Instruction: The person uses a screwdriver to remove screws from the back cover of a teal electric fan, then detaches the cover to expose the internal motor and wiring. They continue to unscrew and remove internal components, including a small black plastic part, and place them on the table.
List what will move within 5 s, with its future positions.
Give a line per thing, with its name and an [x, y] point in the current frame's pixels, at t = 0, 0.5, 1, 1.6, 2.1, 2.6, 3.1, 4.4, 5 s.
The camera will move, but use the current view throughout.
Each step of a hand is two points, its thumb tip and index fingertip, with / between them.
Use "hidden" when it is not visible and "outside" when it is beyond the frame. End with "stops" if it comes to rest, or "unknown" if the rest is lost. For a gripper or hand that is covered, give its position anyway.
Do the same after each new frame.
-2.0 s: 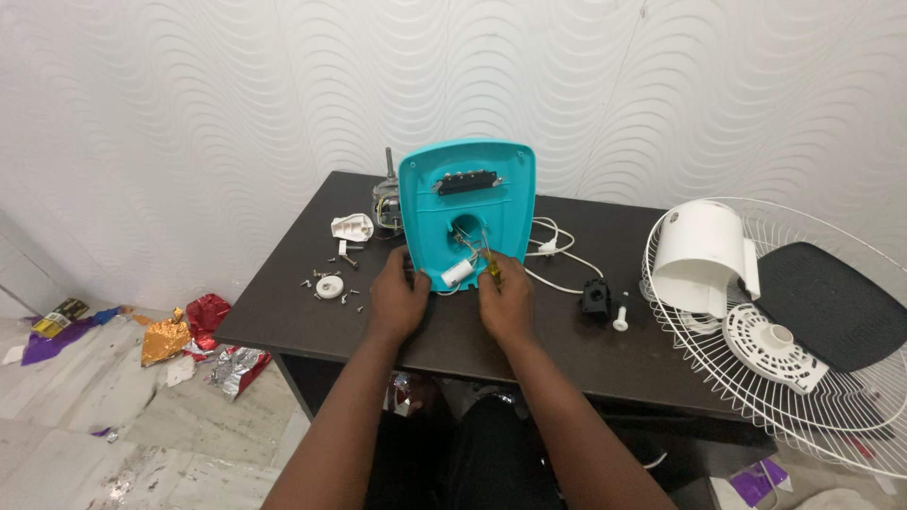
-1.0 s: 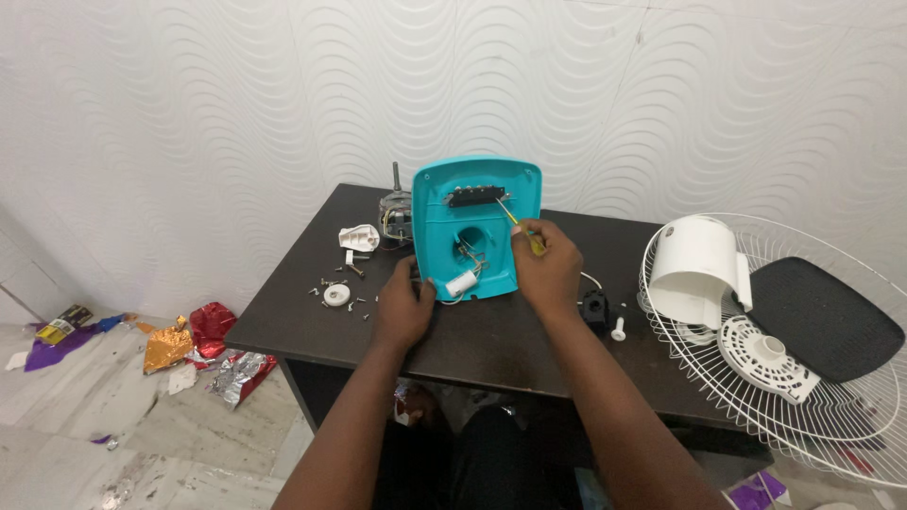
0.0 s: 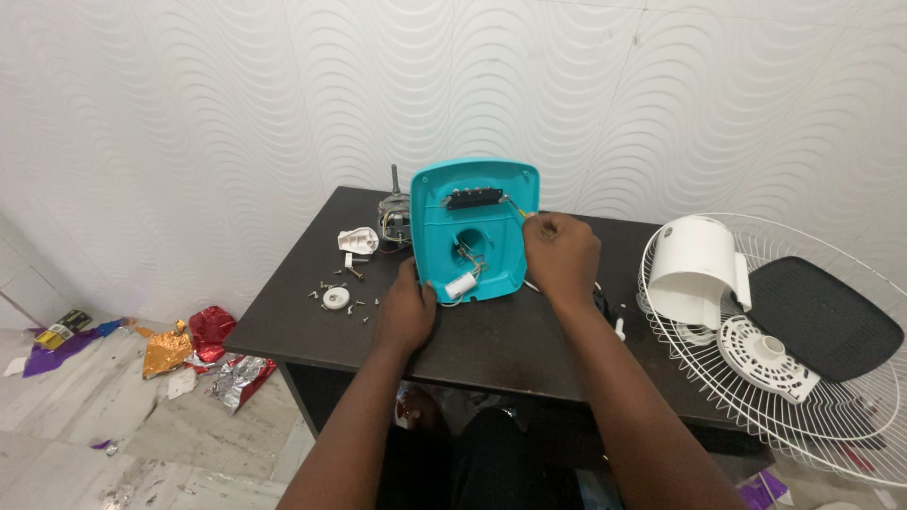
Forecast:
yellow-handled screwdriver: [527, 215] [525, 211] [522, 211] [520, 206] [520, 206] [533, 214] [524, 209] [511, 205] [511, 203]
right hand: [531, 216]/[536, 219] [524, 211]/[533, 218] [513, 215]/[529, 209] [519, 207]/[532, 210] [522, 208]/[533, 199] [526, 212]/[537, 193] [526, 215]/[538, 200] [507, 209]/[518, 204] [510, 208]/[516, 199]

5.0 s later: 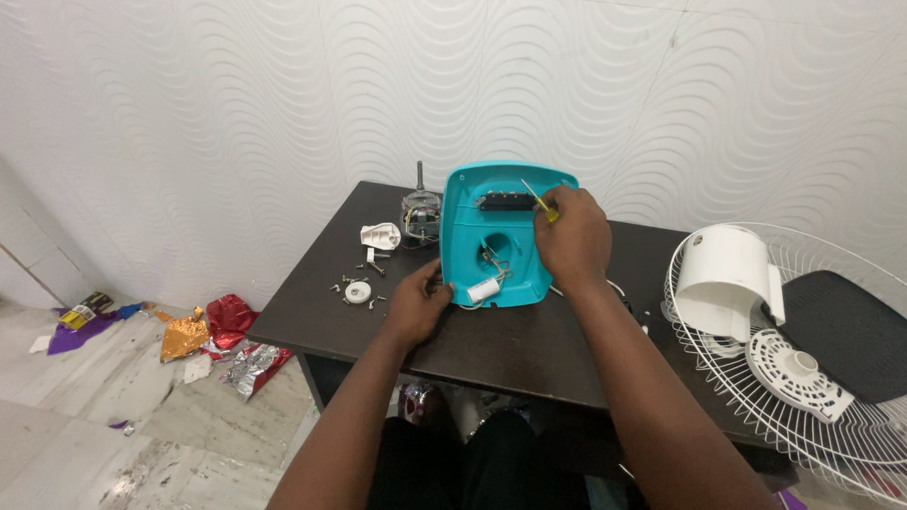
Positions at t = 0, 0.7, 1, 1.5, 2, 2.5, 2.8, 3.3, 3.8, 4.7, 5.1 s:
yellow-handled screwdriver: [543, 205] [543, 203] [543, 207] [544, 206] [549, 213] [539, 263] [529, 283] [521, 302] [500, 286] stops
left hand: [453, 287]/[450, 258] [454, 286]/[449, 257] [454, 286]/[449, 258] [454, 287]/[449, 258] [452, 286]/[445, 257] [450, 283]/[445, 253] [451, 282]/[446, 255] [462, 286]/[442, 284] [459, 288]/[455, 287] [446, 295]/[443, 288] [376, 298]/[373, 291]
right hand: [541, 211]/[547, 202] [543, 213]/[548, 201] [540, 213]/[549, 199] [543, 218]/[548, 199] [544, 215]/[551, 204] [525, 258]/[534, 260] [514, 288]/[521, 293] [512, 319]/[517, 316] [470, 300]/[477, 294] [475, 295]/[477, 289] [475, 294]/[477, 291]

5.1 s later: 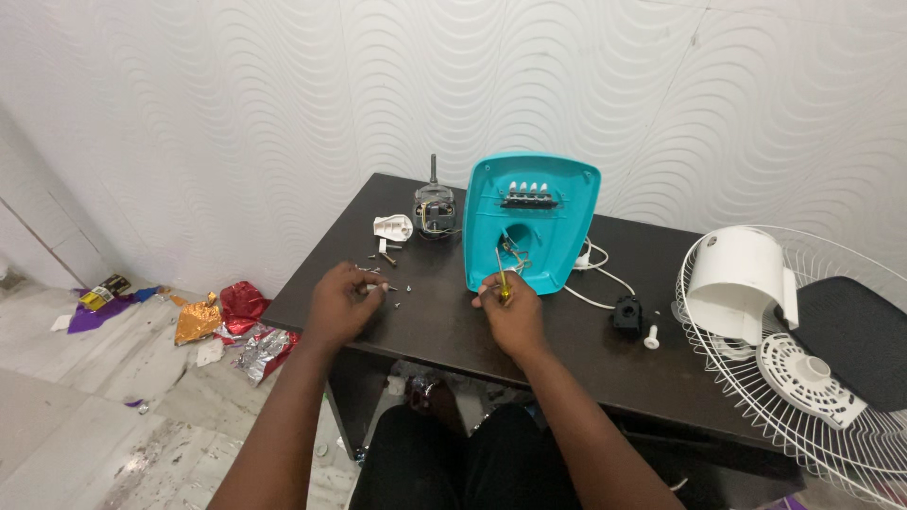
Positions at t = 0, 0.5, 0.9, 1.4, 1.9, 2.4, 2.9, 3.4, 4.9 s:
yellow-handled screwdriver: [503, 282] [505, 281] [509, 280] [515, 279] [524, 276] [543, 254] [573, 213] [571, 206] [566, 257]
black push-button switch block: [529, 198] [529, 198] [529, 198] [529, 198] [529, 198] [529, 198] [532, 197] [533, 195] [532, 250]
left hand: [385, 289]/[381, 282] [384, 296]/[383, 287] [384, 296]/[383, 286] [407, 271]/[402, 256] [472, 276]/[461, 255] stops
right hand: [483, 289]/[485, 286] [484, 287]/[485, 284] [487, 288]/[487, 285] [491, 286]/[491, 281] [501, 282]/[499, 278] [516, 255]/[514, 251] [544, 199]/[540, 205] [538, 190]/[536, 201] [539, 245]/[537, 254]

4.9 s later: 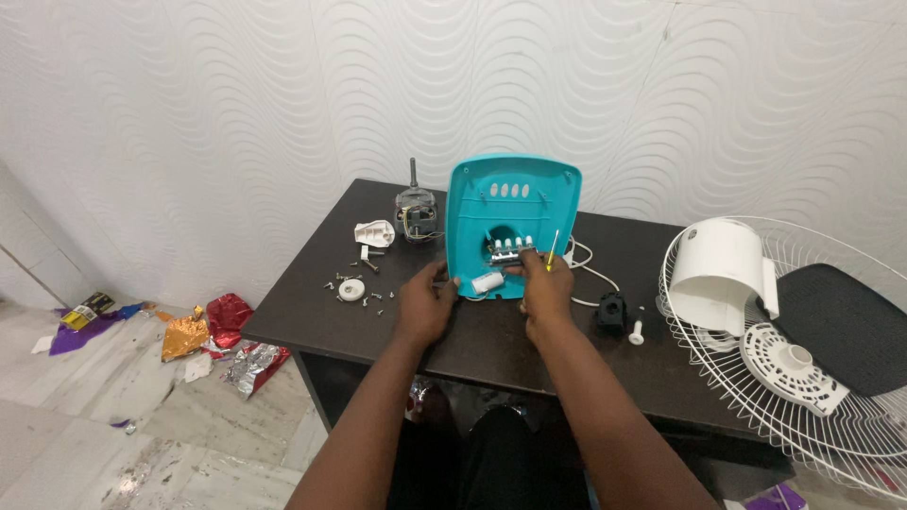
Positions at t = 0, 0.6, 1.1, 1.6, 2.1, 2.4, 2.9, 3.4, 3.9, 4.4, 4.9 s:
teal fan base: [512, 224] [514, 223] [516, 224] [524, 225] [543, 221] [552, 218] [563, 214] [562, 211] [562, 211] [581, 212] [581, 214]
yellow-handled screwdriver: [551, 256] [551, 267] [563, 277] [538, 273] [538, 274] [554, 273] [575, 274] [516, 271] [501, 265] [553, 250] [541, 252]
black push-button switch block: [512, 252] [503, 263] [513, 262] [514, 253] [549, 247] [549, 247] [549, 247] [549, 247] [549, 247] hidden hidden
left hand: [457, 280]/[446, 261] [463, 282]/[450, 265] [465, 284]/[451, 266] [472, 290]/[458, 267] [490, 313]/[490, 272] [473, 298]/[471, 289] [453, 280]/[454, 272] [438, 271]/[435, 261] [442, 267]/[423, 251] [437, 244]/[393, 226] [438, 237]/[411, 221]
right hand: [523, 245]/[522, 254] [513, 261]/[539, 265] [530, 264]/[544, 276] [512, 269]/[520, 261] [494, 279]/[539, 253] [521, 278]/[555, 255] [549, 271]/[578, 265] [503, 268]/[513, 280] [489, 263]/[498, 278] [539, 245]/[544, 250] [528, 250]/[525, 265]

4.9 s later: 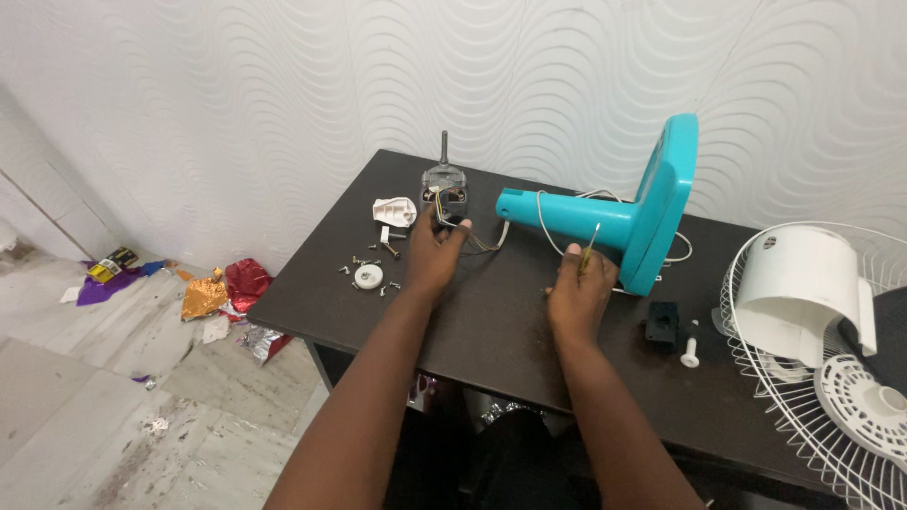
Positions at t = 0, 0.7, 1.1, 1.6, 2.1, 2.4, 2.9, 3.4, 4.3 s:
yellow-handled screwdriver: [588, 251] [567, 250] [539, 250] [530, 251] [529, 253] [534, 255] [543, 253] [537, 257] [553, 278]
metal fan motor: [444, 191] [454, 202] [450, 204] [452, 201] [458, 200] [462, 200] stops
left hand: [469, 225]/[440, 203] [498, 261]/[482, 222] [466, 227]/[468, 224] [456, 226]/[417, 197] [467, 231]/[438, 215] [469, 234]/[447, 220] [468, 236]/[456, 223] [466, 231]/[460, 224] [514, 273]/[499, 277]
right hand: [573, 248]/[566, 264] [552, 248]/[556, 260] [529, 251]/[543, 259] [520, 257]/[535, 269] [522, 258]/[536, 272] [525, 256]/[539, 267] [531, 248]/[542, 264] [527, 254]/[540, 268] [543, 271]/[553, 282]

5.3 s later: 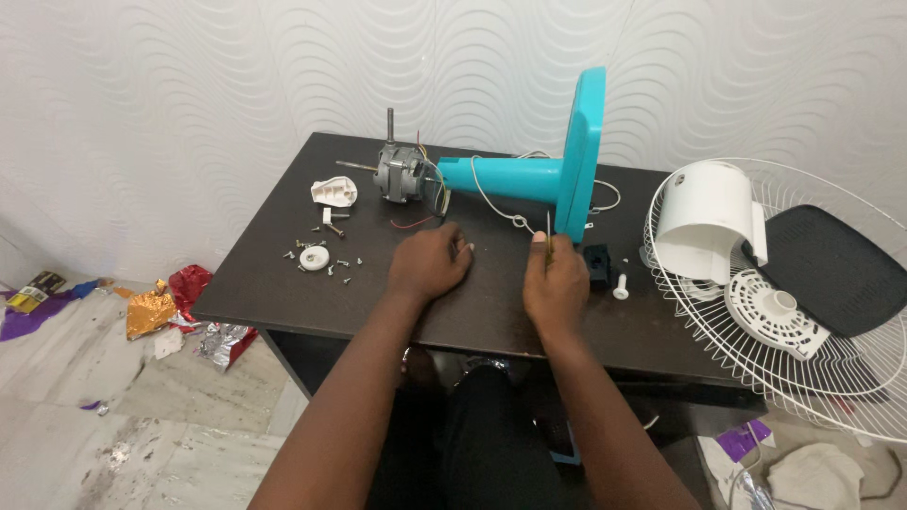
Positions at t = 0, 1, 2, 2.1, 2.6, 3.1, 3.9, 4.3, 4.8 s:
yellow-handled screwdriver: [548, 244] [615, 243] [488, 241] [477, 235] [492, 222] [486, 216] [493, 224] [507, 218] [511, 210]
black plastic gearbox housing: [597, 265] [595, 255] [454, 254] [441, 249] [430, 243] [418, 236] [411, 233] [406, 227] [411, 241]
white plastic gear pin: [621, 288] hidden hidden hidden [457, 240] [456, 227] [449, 235] [468, 232] [478, 225]
left hand: [469, 250]/[457, 249] [469, 245]/[456, 244] [441, 234]/[439, 231] [431, 231]/[430, 226] [413, 230]/[406, 229] [399, 224]/[390, 224] [397, 224]/[388, 224] [390, 216]/[380, 217] [401, 215]/[394, 223]
right hand: [536, 235]/[539, 256] [577, 258]/[608, 257] [464, 256]/[482, 253] [455, 245]/[470, 246] [463, 231]/[479, 227] [456, 242]/[477, 232] [466, 241]/[481, 229] [485, 238]/[494, 229] [489, 232]/[498, 227]

